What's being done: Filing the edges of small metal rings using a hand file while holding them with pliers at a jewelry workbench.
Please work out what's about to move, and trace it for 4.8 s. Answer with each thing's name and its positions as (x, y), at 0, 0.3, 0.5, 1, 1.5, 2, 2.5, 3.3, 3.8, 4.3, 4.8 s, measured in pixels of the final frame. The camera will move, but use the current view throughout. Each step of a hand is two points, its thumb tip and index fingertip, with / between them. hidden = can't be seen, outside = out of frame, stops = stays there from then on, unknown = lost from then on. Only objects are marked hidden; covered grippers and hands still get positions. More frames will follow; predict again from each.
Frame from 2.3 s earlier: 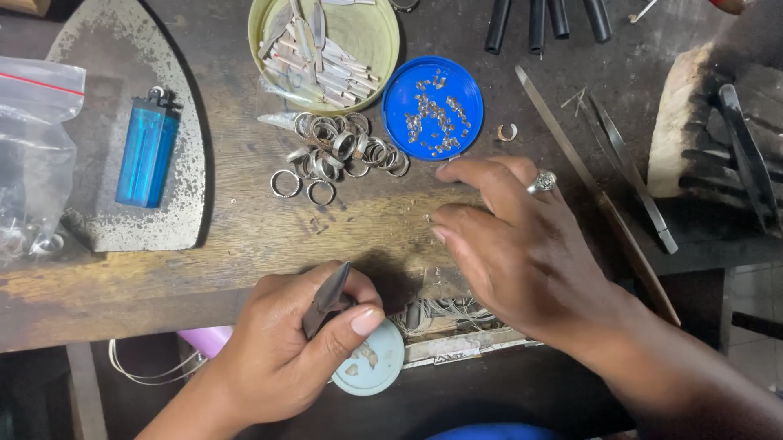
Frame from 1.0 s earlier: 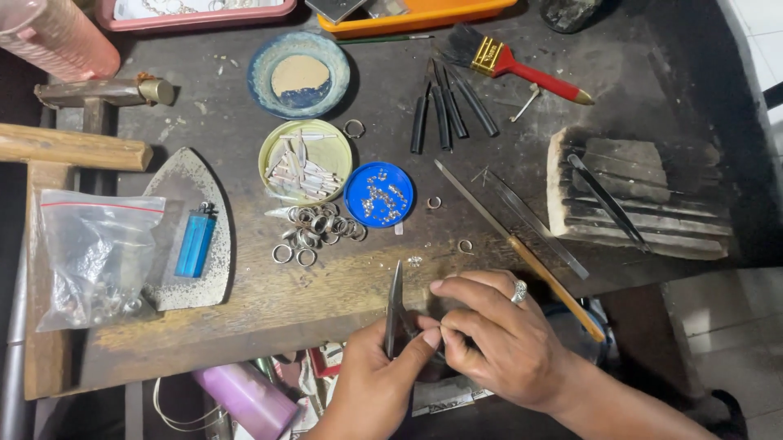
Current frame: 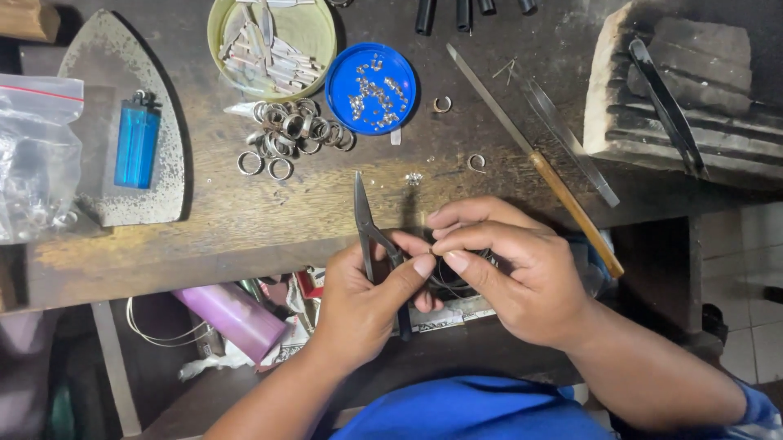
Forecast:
dark metal needle-nose pliers: (376, 244) (378, 246) (384, 249) (389, 259) (394, 267) (418, 289) (425, 293) (420, 295) stops
tiny silver metal piece: (437, 255) (438, 255) (438, 259) (437, 264) (440, 267) (484, 245) (480, 243) (474, 245) (476, 253) stops
left hand: (430, 259)/(433, 260) (430, 262)/(432, 260) (435, 264)/(436, 268) (435, 267)/(430, 274) (436, 273)/(432, 273) (438, 298)/(447, 269) (437, 297)/(429, 263) (433, 298)/(424, 289) (441, 302)/(432, 289) stops
right hand: (451, 253)/(435, 250) (455, 249)/(444, 245) (446, 256)/(440, 251) (446, 262)/(441, 262) (452, 264)/(441, 271) (491, 243)/(482, 254) (492, 243)/(483, 250) (488, 249)/(476, 241) (480, 257)/(472, 248) (484, 253)/(474, 242) (482, 258)/(474, 253)

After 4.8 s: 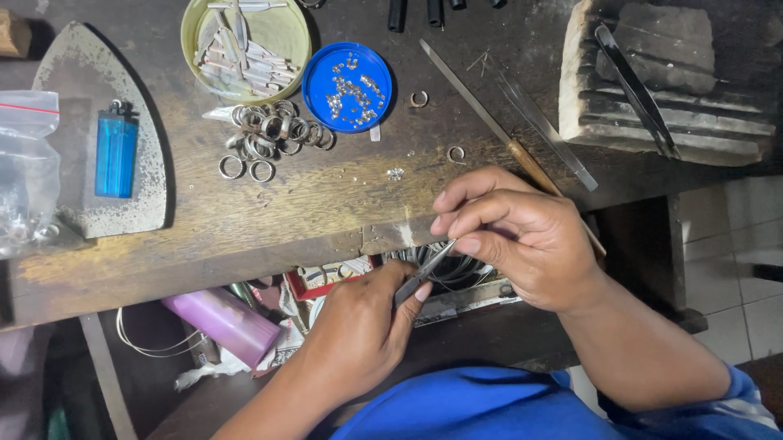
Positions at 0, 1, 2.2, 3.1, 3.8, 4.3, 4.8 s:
dark metal needle-nose pliers: (406, 288) (377, 299) (389, 286) (388, 309) (395, 318) (396, 318) (383, 294)
hand file with wooden handle: (511, 144) (511, 144) (508, 140) (467, 232) (463, 257) (465, 263) (471, 240)
tiny silver metal piece: (455, 240) hidden (425, 252) (435, 278) (442, 292) (441, 290) (417, 251)
left hand: (424, 291)/(416, 283) (401, 292)/(374, 313) (397, 286)/(388, 291) (407, 307)/(400, 313) (419, 321)/(401, 328) (421, 318)/(402, 326) (403, 292)/(381, 315)
right hand: (457, 242)/(449, 237) (540, 155)/(531, 152) (513, 151)/(513, 120) (449, 278)/(441, 260) (436, 298)/(437, 290) (435, 296)/(436, 286) (461, 273)/(448, 244)

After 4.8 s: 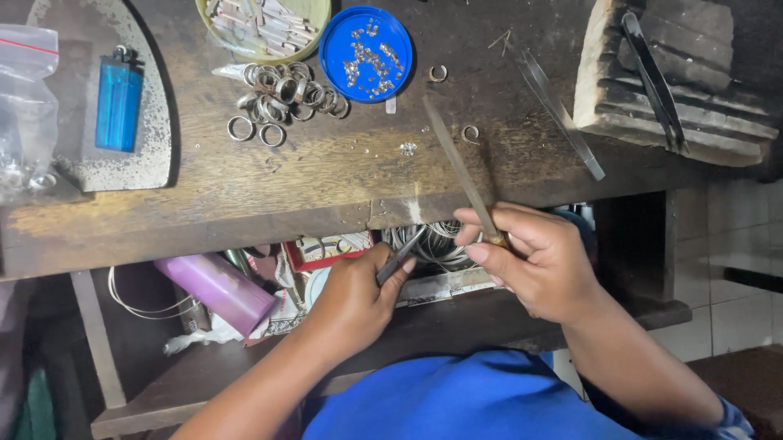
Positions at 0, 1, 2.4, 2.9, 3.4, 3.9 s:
hand file with wooden handle: (483, 218) (477, 289) (470, 282) stops
right hand: (473, 250)/(460, 220) (497, 310)/(474, 273) (491, 304)/(471, 269) (498, 305)/(478, 270) (494, 303)/(473, 268) (490, 305)/(472, 268)

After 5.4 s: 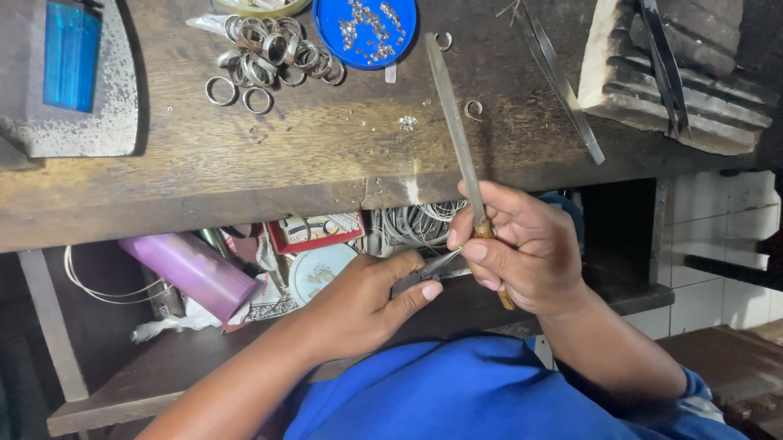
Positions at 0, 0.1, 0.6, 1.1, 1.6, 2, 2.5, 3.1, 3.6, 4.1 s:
dark metal needle-nose pliers: (407, 281) (407, 280) (405, 277) (385, 251) stops
hand file with wooden handle: (476, 202) (476, 201) (477, 198) (474, 240) (459, 254) (465, 259) (467, 257) (469, 254) stops
tiny silver metal piece: (460, 251) (459, 250) (457, 244) (418, 208) stops
left hand: (437, 279)/(425, 290) (437, 279)/(424, 290) (431, 273)/(427, 284) (399, 246)/(387, 272) (407, 247)/(395, 267) (406, 247)/(393, 269) (399, 241)/(393, 269) (400, 242)/(394, 268) (405, 247)/(395, 267) (399, 241)/(392, 268)
right hand: (466, 243)/(466, 179) (467, 243)/(468, 180) (468, 239)/(472, 177) (486, 243)/(466, 203) (472, 267)/(453, 230) (480, 274)/(461, 237) (482, 266)/(459, 238) (485, 263)/(462, 236) (484, 266)/(457, 237) (476, 257)/(451, 228)

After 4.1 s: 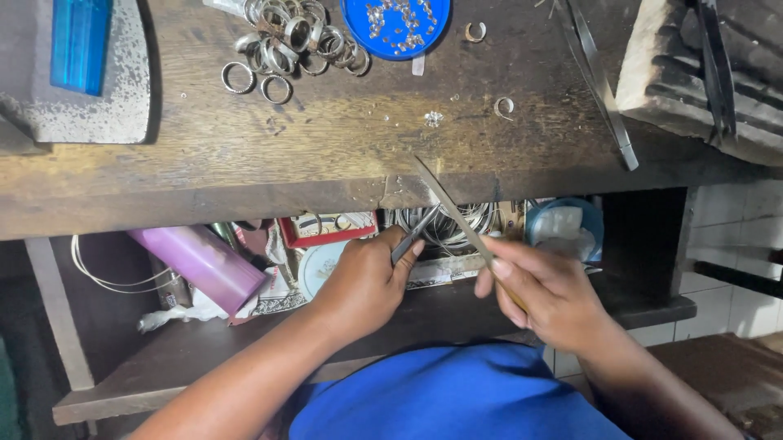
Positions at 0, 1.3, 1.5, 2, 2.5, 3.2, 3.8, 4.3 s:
dark metal needle-nose pliers: (401, 249) (413, 280) (411, 278) (412, 280) (412, 279) (393, 249) (406, 248) (411, 250)
hand file with wooden handle: (486, 255) (486, 219) (484, 219) (490, 221) (490, 220) (501, 204) (476, 258) (464, 244)
tiny silver metal piece: (439, 205) (470, 262) (469, 262) (471, 263) (471, 261) (438, 210) (436, 206) (438, 203)
left hand: (415, 240)/(406, 267) (437, 281)/(422, 290) (433, 280)/(418, 295) (437, 285)/(418, 297) (436, 283)/(421, 292) (411, 248)/(394, 268) (422, 248)/(410, 264) (427, 248)/(412, 271)
right hand: (498, 263)/(472, 231) (475, 264)/(481, 194) (471, 266)/(481, 193) (479, 265)/(487, 191) (478, 263)/(488, 189) (498, 242)/(503, 180) (491, 279)/(473, 237) (478, 261)/(464, 222)

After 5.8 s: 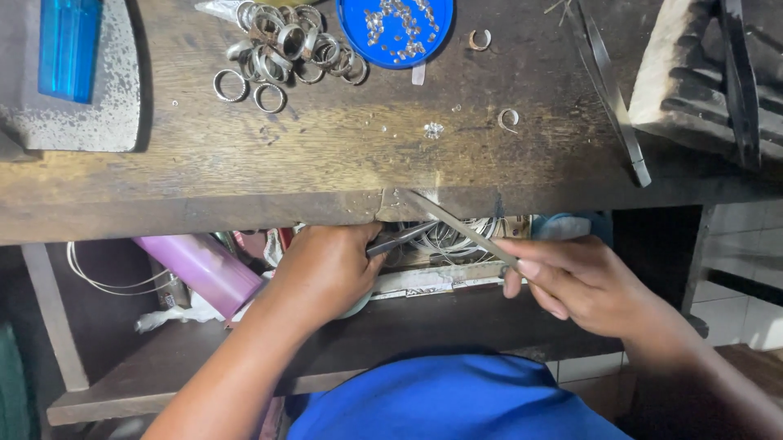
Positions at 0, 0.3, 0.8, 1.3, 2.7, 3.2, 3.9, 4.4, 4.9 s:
dark metal needle-nose pliers: (384, 246) (384, 247) (385, 247) (383, 270) (383, 261) (390, 254) stops
hand file with wooden handle: (508, 258) (523, 264) (518, 264) (496, 232) (488, 229) (488, 291) (473, 263) (471, 267) (484, 251)
tiny silver metal piece: (438, 221) (438, 222) (439, 221) (446, 257) (435, 233) (434, 217) stops
left hand: (379, 257)/(371, 250) (378, 257)/(373, 252) (380, 257)/(371, 260) (395, 280)/(389, 275) (402, 267)/(381, 276) (399, 257)/(389, 262) (391, 256)/(385, 262) (392, 255)/(387, 266) (392, 249)/(385, 263)
right hand: (531, 269)/(500, 238) (545, 278)/(515, 246) (538, 272)/(506, 242) (482, 278)/(493, 211) (471, 263)/(491, 202) (505, 306)/(481, 265) (488, 275)/(467, 246) (485, 281)/(465, 249) (498, 269)/(480, 231)

